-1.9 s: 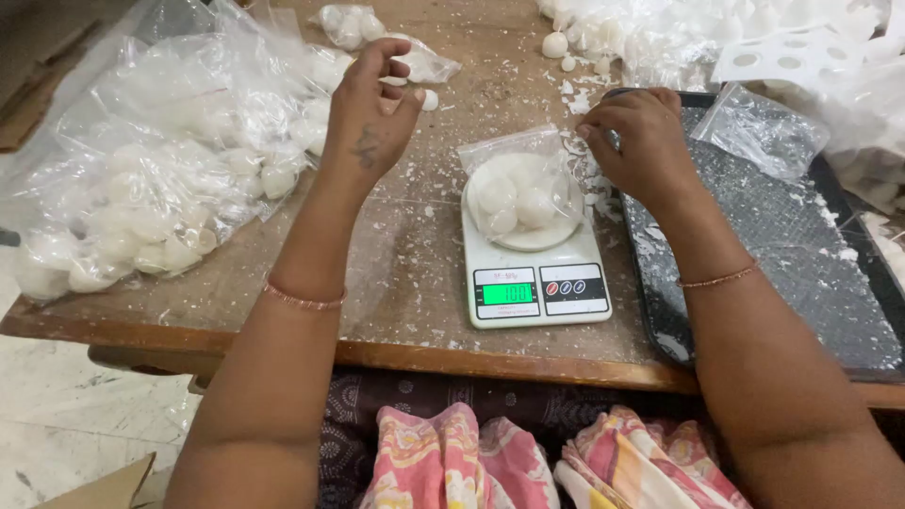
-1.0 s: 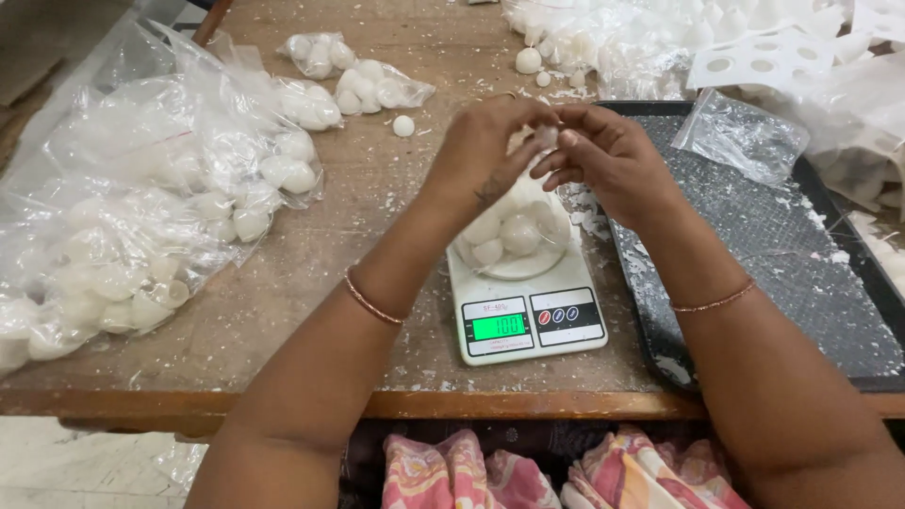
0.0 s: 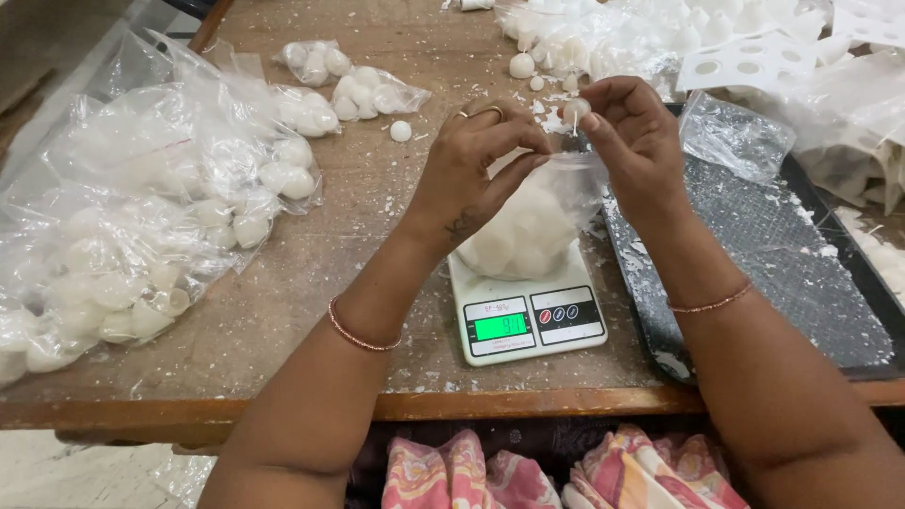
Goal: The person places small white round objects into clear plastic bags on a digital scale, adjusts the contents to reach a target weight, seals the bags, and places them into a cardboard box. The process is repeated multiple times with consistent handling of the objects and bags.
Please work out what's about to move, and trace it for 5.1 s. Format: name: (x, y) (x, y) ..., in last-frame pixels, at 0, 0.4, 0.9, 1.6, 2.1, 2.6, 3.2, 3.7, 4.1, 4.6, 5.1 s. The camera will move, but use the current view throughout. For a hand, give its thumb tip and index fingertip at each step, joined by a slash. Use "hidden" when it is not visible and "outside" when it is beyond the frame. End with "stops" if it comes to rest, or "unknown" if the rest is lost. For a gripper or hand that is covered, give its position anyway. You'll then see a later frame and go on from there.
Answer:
small zip bag of white balls: (530, 219) (516, 221) (506, 234) (498, 228) (496, 218) (502, 211) (516, 212) (515, 214) (517, 216) stops
small white ball with wick: (575, 110) (585, 111) (570, 150) hidden hidden hidden hidden hidden hidden hidden hidden
left hand: (544, 160)/(539, 154) (526, 167)/(529, 158) (528, 172)/(546, 173) (521, 160)/(543, 158) (504, 144)/(493, 135) (494, 138)/(500, 146) (496, 146)/(501, 143) (523, 155)/(523, 150) (527, 159)/(519, 153) (531, 163)/(523, 154) (539, 178)/(531, 169)
right hand: (586, 118)/(589, 95) (592, 119)/(604, 96) (584, 151)/(575, 131) (577, 150)/(543, 157) (554, 164)/(554, 150) (574, 141)/(569, 123) (571, 154)/(573, 153) (562, 163)/(560, 159) (555, 160)/(564, 158) (550, 165)/(556, 161) (557, 155)/(559, 148)

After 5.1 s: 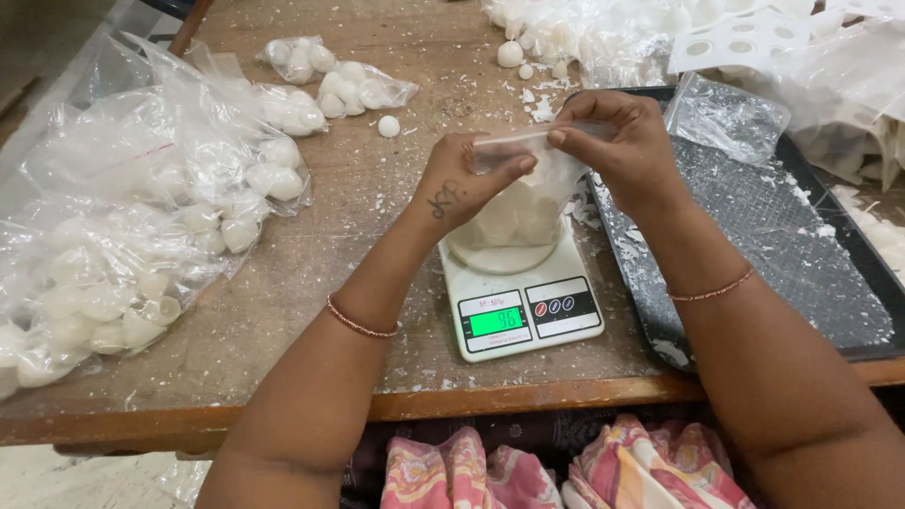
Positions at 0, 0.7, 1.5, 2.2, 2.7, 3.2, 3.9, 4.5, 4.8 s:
small zip bag of white balls: (518, 198) (538, 161) outside (826, 463) hidden hidden hidden hidden hidden
large red-striped zip bag of white balls: (267, 164) (267, 164) (267, 164) (267, 164) (267, 164) (267, 164) (179, 94) (181, 55) (177, 11)
left hand: (535, 165)/(528, 156) (535, 207)/(525, 159) outside (781, 330)/(790, 239) (337, 132)/(287, 81) (321, 127)/(260, 75) (219, 123)/(192, 111) (234, 68)/(228, 71) (224, 73)/(227, 67)
right hand: (553, 141)/(555, 133) (561, 192)/(553, 158) outside (869, 486)/(880, 492) outside (720, 310)/(708, 274) (484, 148)/(483, 125) (483, 149)/(481, 125) (447, 137)/(438, 112)

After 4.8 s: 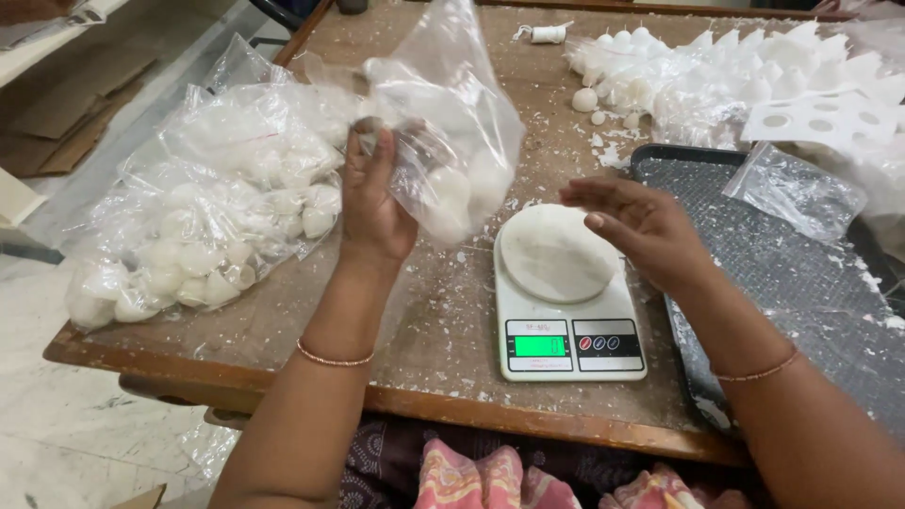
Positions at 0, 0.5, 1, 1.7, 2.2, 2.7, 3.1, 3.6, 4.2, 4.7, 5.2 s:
large red-striped zip bag of white balls: (450, 141) (558, 162) (571, 171) (529, 204) (529, 218) (537, 222) (537, 222) (542, 221) (563, 196) (582, 210) (571, 226)
left hand: (385, 136)/(385, 128) (493, 174)/(499, 153) (523, 216)/(527, 199) (505, 210)/(513, 202) (490, 202)/(428, 149) (473, 187)/(412, 138) (475, 186)/(413, 137) (491, 216)/(423, 162) (516, 229)/(558, 201) (517, 222)/(520, 182) (492, 200)/(493, 184)
right hand: (583, 221)/(570, 189) (613, 216)/(616, 139) (640, 196)/(644, 122) (599, 224)/(594, 203) (612, 200)/(608, 198) (646, 182)/(647, 181) (642, 183)/(643, 181) (602, 194)/(598, 203) (622, 197)/(604, 173) (648, 201)/(651, 172) (640, 190)/(644, 155)

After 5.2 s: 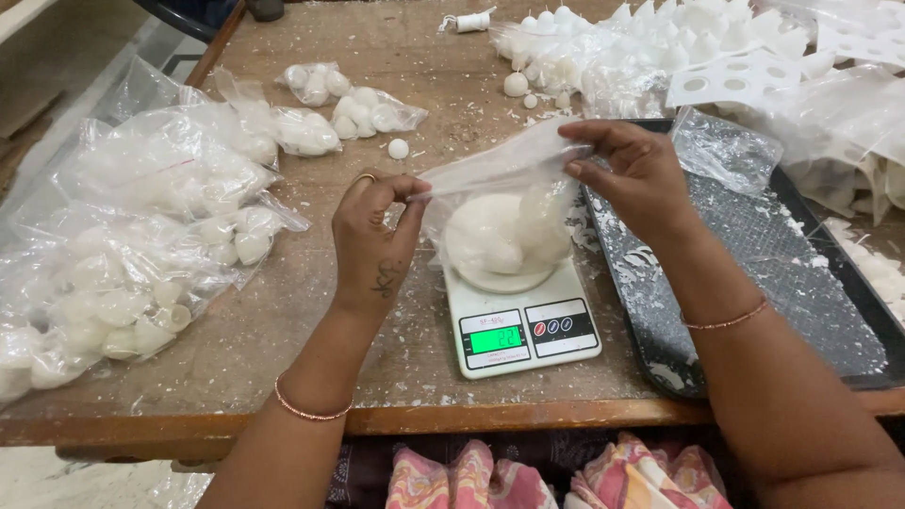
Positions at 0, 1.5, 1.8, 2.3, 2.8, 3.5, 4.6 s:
large red-striped zip bag of white balls: (506, 212) (497, 209) (493, 210) (494, 222) (496, 220) (538, 208) (815, 453)
left hand: (425, 197)/(423, 182) (426, 197)/(426, 170) (444, 214)/(419, 150) (431, 193)/(421, 190) (444, 219)/(407, 153) (474, 219)/(469, 163) (859, 421)/(897, 376)
right hand: (567, 170)/(566, 135) (563, 175)/(591, 170) (548, 203)/(536, 150) (536, 193)/(547, 187) (545, 176)/(535, 171) (596, 192)/(584, 161) (822, 487)/(828, 478)

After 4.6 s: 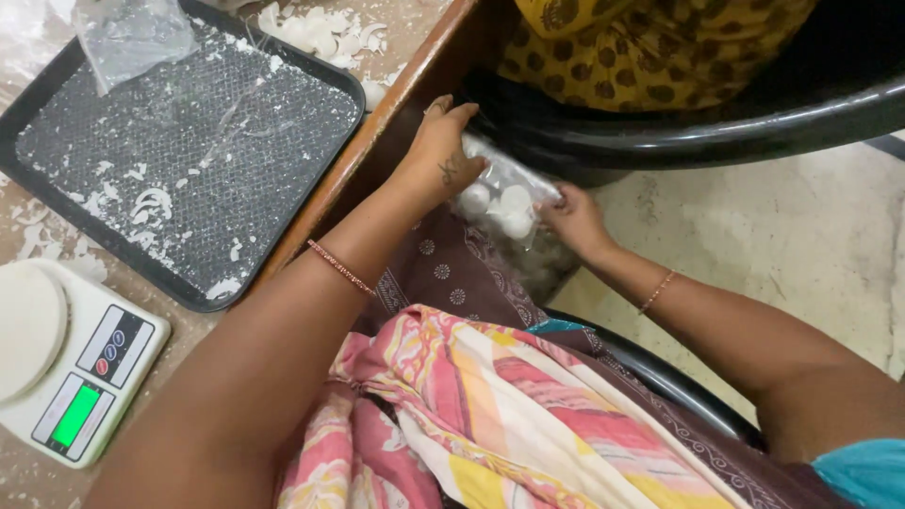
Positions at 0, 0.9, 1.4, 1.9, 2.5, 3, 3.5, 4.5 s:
left hand: (476, 161)/(472, 102) (469, 173)/(466, 140) (470, 175)/(468, 144) (470, 184)/(468, 149) outside outside outside outside
right hand: (534, 207)/(537, 195) (515, 232)/(512, 219) (486, 259)/(469, 223) (491, 258)/(467, 233) (461, 161)/(449, 138) (46, 421)/(11, 417) (77, 455)/(10, 460) (28, 430)/outside

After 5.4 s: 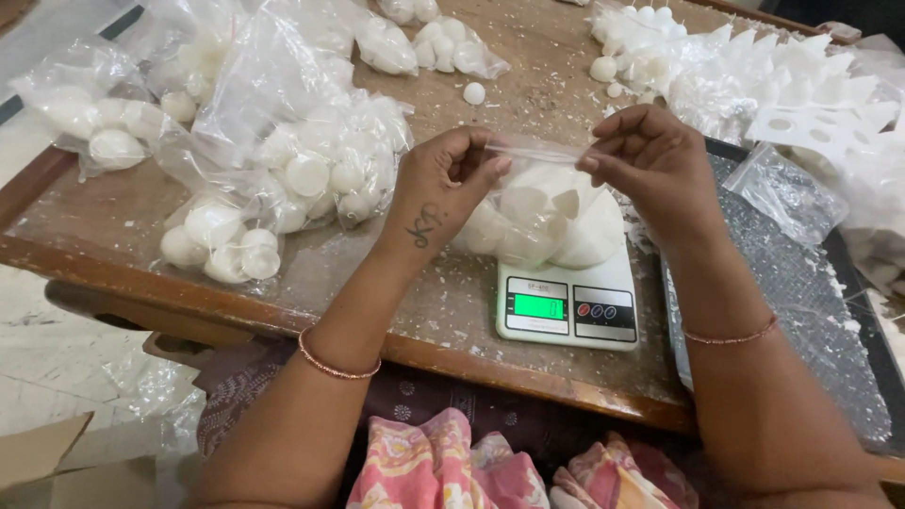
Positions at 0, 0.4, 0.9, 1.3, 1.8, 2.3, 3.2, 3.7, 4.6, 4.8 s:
small zip bag of white balls: (526, 209) (512, 208) (506, 198) (504, 203) (497, 209) (494, 215) (495, 222) (498, 221) (537, 179) (566, 181)
left hand: (506, 165)/(502, 150) (495, 152)/(489, 149) (485, 142)/(480, 138) (494, 149)/(485, 147) (505, 167)/(499, 155) (511, 173)/(503, 163) (521, 187)/(512, 181) (512, 177)/(505, 170) (511, 165)/(510, 178) (539, 188)/(529, 169)
right hand: (586, 157)/(596, 135) (583, 167)/(584, 162) (589, 156)/(588, 154) (577, 161)/(579, 157) (566, 171)/(572, 163) (547, 175)/(559, 172) (530, 186)/(546, 181) (539, 188)/(551, 175) (567, 192)/(559, 179) (595, 172)/(590, 165)

